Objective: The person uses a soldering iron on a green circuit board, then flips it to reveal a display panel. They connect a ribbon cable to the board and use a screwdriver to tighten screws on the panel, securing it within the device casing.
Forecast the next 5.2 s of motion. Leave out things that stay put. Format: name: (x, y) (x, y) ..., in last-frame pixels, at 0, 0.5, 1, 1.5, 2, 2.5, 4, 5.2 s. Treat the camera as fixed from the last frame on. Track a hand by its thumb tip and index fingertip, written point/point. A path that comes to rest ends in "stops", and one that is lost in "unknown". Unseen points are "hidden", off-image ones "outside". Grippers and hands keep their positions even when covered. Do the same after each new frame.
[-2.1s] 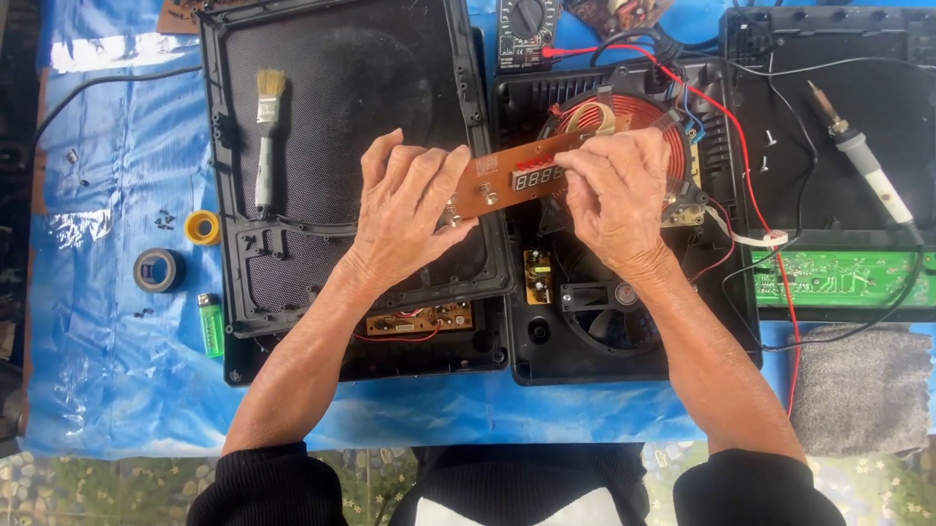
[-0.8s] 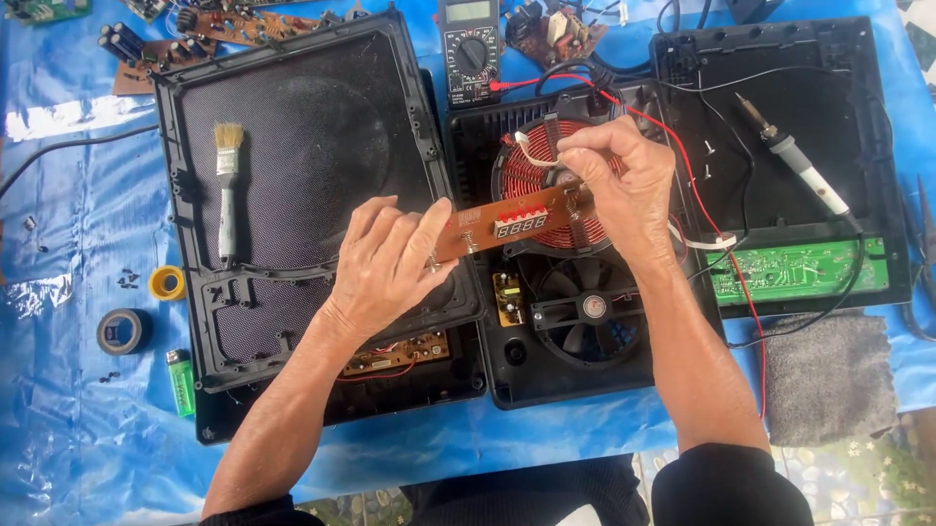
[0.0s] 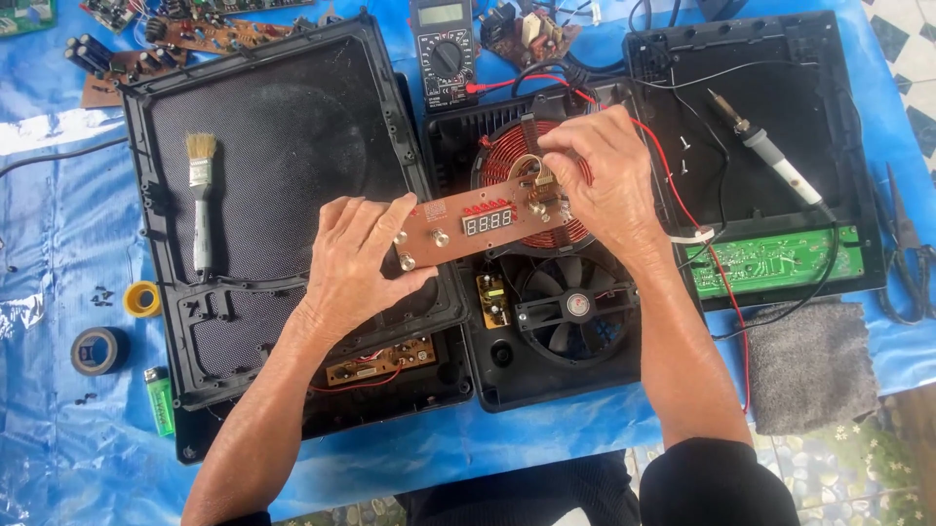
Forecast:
brown display circuit board: (483, 219) (484, 222) (483, 219) (479, 220) (480, 222) (478, 220) (474, 222) (503, 210)
left hand: (427, 262)/(413, 198) (427, 265)/(413, 199) (424, 267)/(412, 201) (429, 269)/(410, 203) (433, 272)/(409, 204) (430, 271)/(408, 205) (438, 279)/(404, 206) (430, 295)/(378, 224)
right hand: (543, 150)/(538, 143) (537, 192)/(537, 181) (528, 218)/(533, 208) (533, 209)/(531, 204) (534, 204)/(531, 196) (547, 176)/(544, 177) (567, 175)/(546, 201) (545, 195)/(552, 199)

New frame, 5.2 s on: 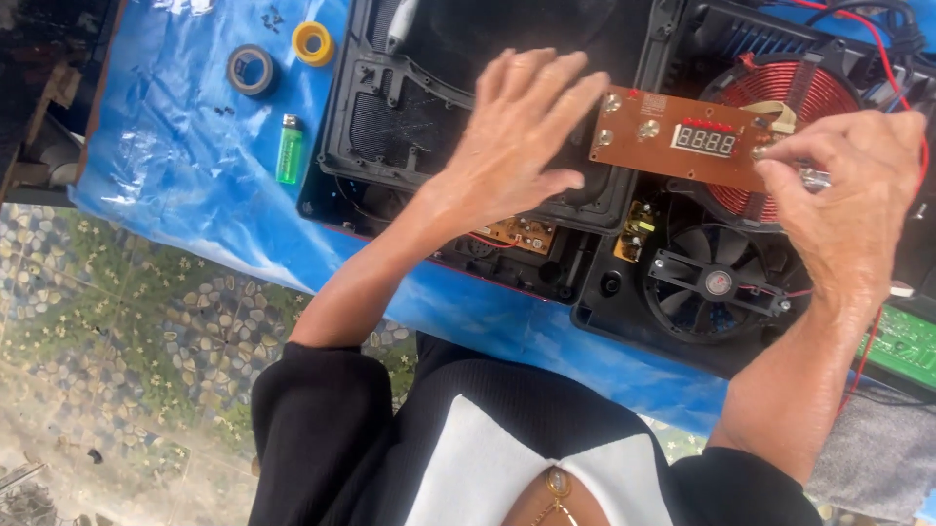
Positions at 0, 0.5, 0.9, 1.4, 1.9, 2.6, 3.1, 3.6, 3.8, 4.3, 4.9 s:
brown display circuit board: (696, 142) (696, 135) (687, 135) (687, 135) (687, 135) (687, 138) (727, 112) (783, 76) (718, 99) (693, 112) (693, 113)
clear-handled tester screwdriver: (809, 178) (809, 178) (809, 178) (809, 178) (809, 178) (809, 178) (809, 178) (809, 178) (809, 178) (792, 178) (772, 178)
left hand: (587, 185)/(596, 81) (559, 241)/(547, 199) (520, 258)/(513, 232) (536, 275)/(529, 249) (520, 265)/(506, 239) (474, 261)/(449, 217) (435, 237)/(421, 210) (441, 231)/(438, 213) (464, 237)/(467, 224) (479, 238)/(480, 226) (528, 242)/(529, 222)
right hand: (770, 148)/(780, 157) (824, 151)/(832, 163) outside/(933, 288) outside outside (695, 199)/(719, 79) unknown

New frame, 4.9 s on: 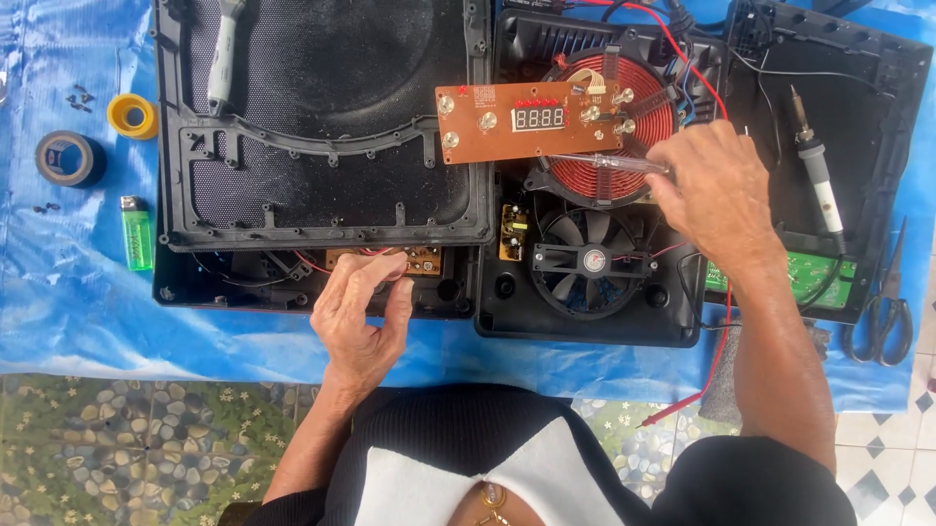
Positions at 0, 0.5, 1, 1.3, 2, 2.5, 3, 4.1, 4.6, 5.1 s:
clear-handled tester screwdriver: (617, 162) (640, 170) (666, 165) (659, 162) (596, 111) (638, 127) (656, 142) (632, 143) (654, 141) (664, 125)
left hand: (403, 278)/(401, 257) (481, 259)/(465, 213) (542, 257)/(521, 188) (539, 253)/(533, 193) (548, 251)/(548, 199) (529, 261)/(543, 198) (529, 259)/(540, 198) (526, 259)/(532, 204) stops
right hand: (652, 181)/(657, 165) (647, 164)/(649, 158) (652, 163)/(656, 155) (697, 158)/(692, 146) (661, 119)/(679, 107) (702, 123)/(685, 113) (725, 138)/(706, 122) (687, 126)/(673, 120) (715, 128)/(696, 122) (724, 105)/(696, 109)

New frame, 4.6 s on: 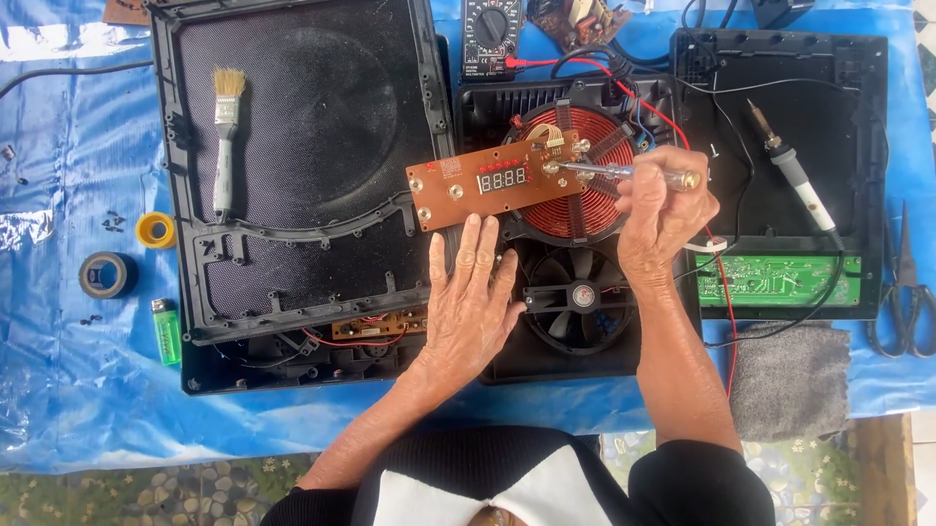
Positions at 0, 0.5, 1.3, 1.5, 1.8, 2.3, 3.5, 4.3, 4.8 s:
clear-handled tester screwdriver: (623, 172) (630, 158) (619, 153) (617, 155) (621, 152) (621, 153) (619, 152) (648, 158) (644, 160)
right hand: (653, 167)/(641, 161) (662, 142)/(641, 148) (642, 129)/(636, 145) (641, 129)/(631, 145) (645, 128)/(637, 144) (643, 128)/(634, 143) (639, 130)/(627, 150) (673, 131)/(664, 148) (662, 135)/(660, 150)

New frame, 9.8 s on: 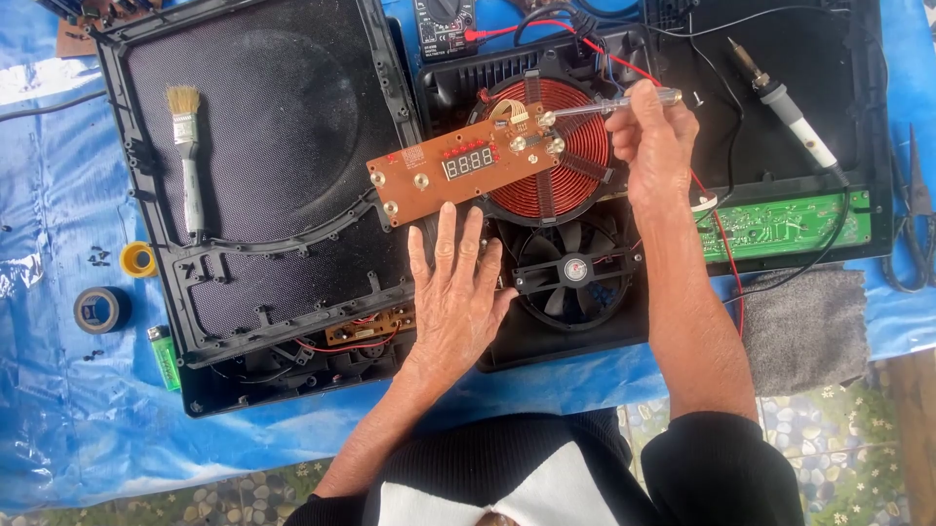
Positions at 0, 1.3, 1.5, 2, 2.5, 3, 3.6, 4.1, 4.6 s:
clear-handled tester screwdriver: (614, 105) (613, 105) (616, 102) (506, 181) (476, 208) stops
right hand: (640, 80)/(625, 97) (637, 81)/(624, 96) (647, 76)/(629, 91) (504, 187)/(512, 176) (476, 216)/(475, 207) (477, 206)/(482, 200) stops

